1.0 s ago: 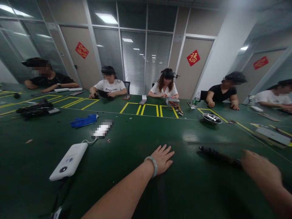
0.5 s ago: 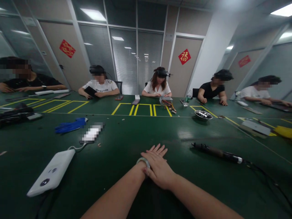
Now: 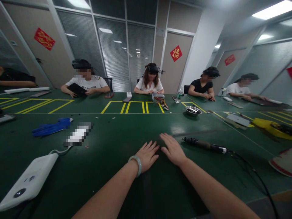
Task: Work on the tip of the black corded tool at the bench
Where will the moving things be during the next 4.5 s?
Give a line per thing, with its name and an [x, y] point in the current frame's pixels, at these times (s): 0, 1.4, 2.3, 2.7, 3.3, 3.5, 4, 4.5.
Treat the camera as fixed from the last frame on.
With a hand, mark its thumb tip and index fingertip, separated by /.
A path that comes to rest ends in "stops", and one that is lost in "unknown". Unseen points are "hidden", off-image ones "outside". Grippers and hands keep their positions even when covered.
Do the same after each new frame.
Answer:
black corded electric screwdriver: [204, 145] [146, 147] [140, 149] [135, 149] stops
left hand: [158, 157]/[160, 146] [162, 158]/[162, 139] [159, 155]/[159, 146] [156, 156]/[157, 147] [160, 153]/[159, 152] stops
right hand: [163, 148]/[162, 137] [161, 148]/[160, 138] [174, 148]/[174, 149] [166, 152]/[166, 153] stops

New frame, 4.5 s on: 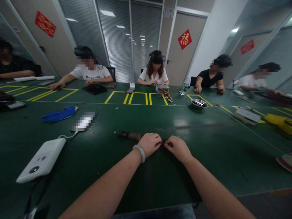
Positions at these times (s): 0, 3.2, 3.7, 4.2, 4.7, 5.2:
black corded electric screwdriver: [137, 137] [204, 140] [204, 140] [203, 140] [202, 139] [150, 142]
right hand: [166, 144]/[167, 145] [142, 153]/[137, 140] [143, 157]/[138, 142] unknown

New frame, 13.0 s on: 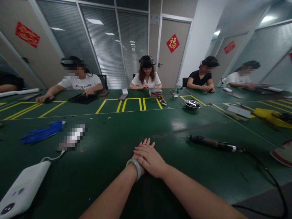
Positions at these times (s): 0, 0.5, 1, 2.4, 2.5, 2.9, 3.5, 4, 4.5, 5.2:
black corded electric screwdriver: [211, 143] [211, 143] [210, 142] [129, 151] [128, 152] [130, 150] stops
left hand: [150, 157]/[156, 144] [155, 155]/[155, 143] [156, 155]/[154, 142] [156, 155]/[158, 150] [156, 155]/[157, 151] [158, 155]/[158, 151] [158, 155]/[158, 152] [158, 154]/[158, 152] [158, 154]/[158, 153] [157, 155]/[161, 149]
right hand: [138, 159]/[134, 152] [181, 131]/[177, 128] [233, 142]/[227, 143] [174, 143]/[175, 145] [171, 138]/[172, 141] [169, 147]/[165, 146] [164, 153]/[164, 153] [164, 153]/[164, 153] [164, 152]/[163, 152] [167, 149]/[165, 150]

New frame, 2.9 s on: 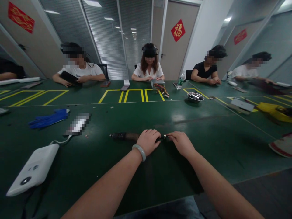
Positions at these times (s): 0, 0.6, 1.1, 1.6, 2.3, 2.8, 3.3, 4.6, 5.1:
black corded electric screwdriver: [133, 136] [134, 136] [134, 136] [133, 136] [134, 137] [177, 134] [207, 133] stops
left hand: [160, 142]/[160, 138] [160, 141]/[160, 139] [160, 141]/[160, 139] [160, 141]/[160, 140] [159, 141]/[163, 136] [160, 144]/[160, 131] [155, 139]/[154, 130] [153, 139]/[153, 130] unknown
right hand: [170, 135]/[167, 135] [165, 141]/[165, 141] [165, 141]/[166, 140] [166, 139]/[165, 139] [168, 137]/[167, 138] unknown

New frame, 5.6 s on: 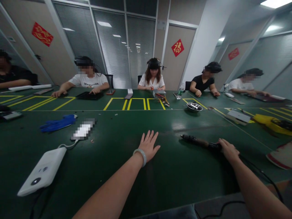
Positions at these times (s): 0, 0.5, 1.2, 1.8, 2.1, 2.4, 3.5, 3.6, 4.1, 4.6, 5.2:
black corded electric screwdriver: [201, 142] [145, 146] [142, 144] [137, 144] [138, 143] [138, 142] [137, 142] [137, 142] [136, 142] stops
left hand: [160, 146]/[158, 133] [165, 151]/[164, 135] [164, 150]/[163, 142] [158, 147]/[161, 141] stops
right hand: [220, 138]/[217, 143] [165, 136]/[160, 133] [180, 153]/[180, 152] [165, 146]/[165, 146] stops

